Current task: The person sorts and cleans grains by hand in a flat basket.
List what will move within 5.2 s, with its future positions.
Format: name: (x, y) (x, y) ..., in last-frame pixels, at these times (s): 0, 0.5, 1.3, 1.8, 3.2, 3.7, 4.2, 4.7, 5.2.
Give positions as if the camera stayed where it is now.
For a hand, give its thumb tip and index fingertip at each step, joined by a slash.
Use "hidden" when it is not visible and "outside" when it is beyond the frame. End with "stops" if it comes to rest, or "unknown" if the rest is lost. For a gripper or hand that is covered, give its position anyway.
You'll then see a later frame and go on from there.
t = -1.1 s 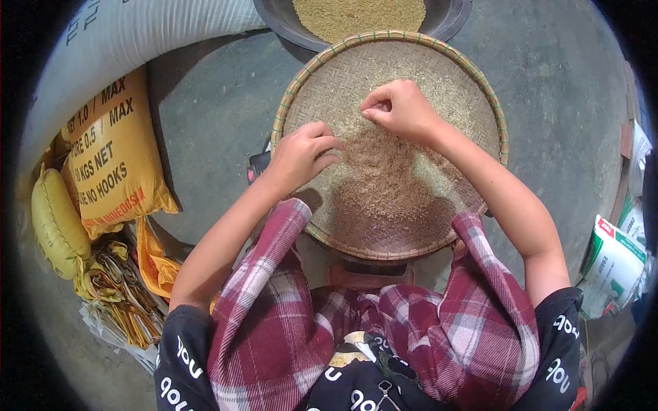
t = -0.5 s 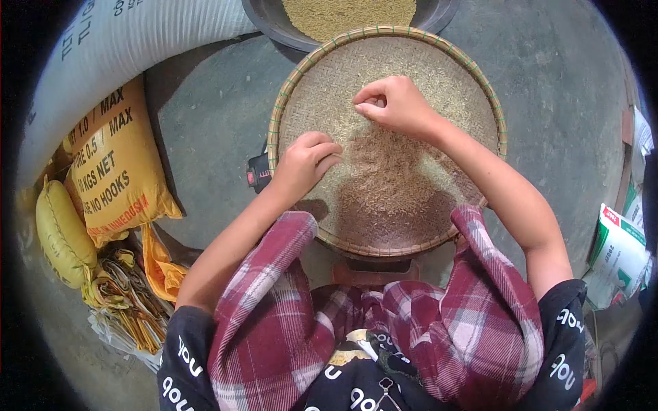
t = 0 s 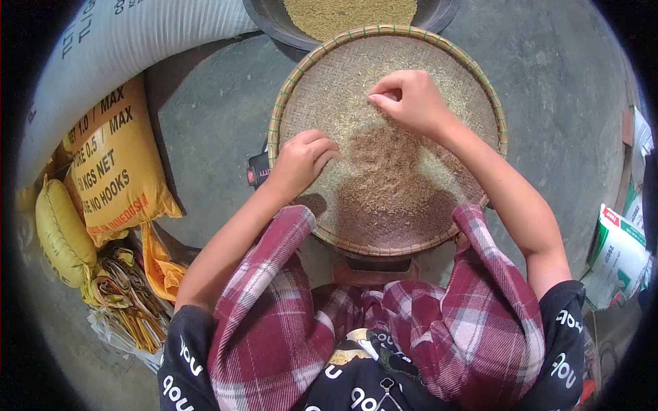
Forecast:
left hand: (335, 156)/(334, 149) outside (318, 135)/(324, 125) (331, 158)/(330, 151) (358, 43)/(364, 32) (399, 91)/(402, 84) (408, 96)/(410, 88) (410, 92)/(409, 87) outside
right hand: (370, 100)/(370, 95) (351, 155)/(349, 140) (347, 141)/(351, 139) (363, 123)/(355, 120) (403, 95)/(410, 89) (422, 81)/(419, 77) (436, 67)/(430, 61) outside (437, 85)/(436, 82)

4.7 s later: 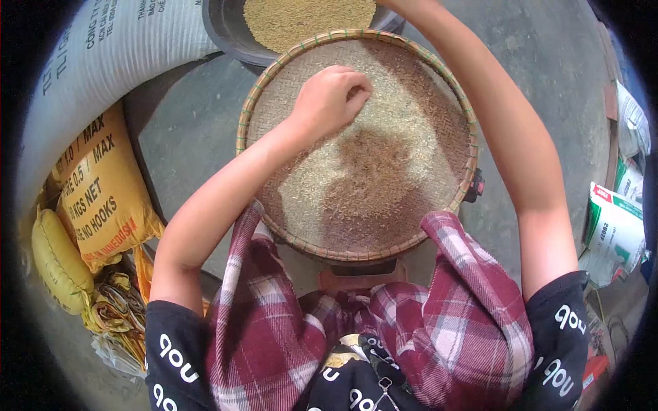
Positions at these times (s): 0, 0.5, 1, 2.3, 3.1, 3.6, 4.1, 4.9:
left hand: (367, 93)/(366, 88) (283, 9)/(275, 12) (252, 153)/(237, 142) (241, 135)/(232, 118) (253, 119)/(249, 91) (369, 145)/(372, 133) (367, 138)/(365, 135) (363, 136)/(361, 133)
right hand: outside (393, 82)/(393, 79) (456, 115)/(466, 123) (457, 112)/(462, 114) (397, 127)/(401, 120) (403, 116)/(406, 116) (407, 102)/(407, 98) (381, 149)/(382, 136)

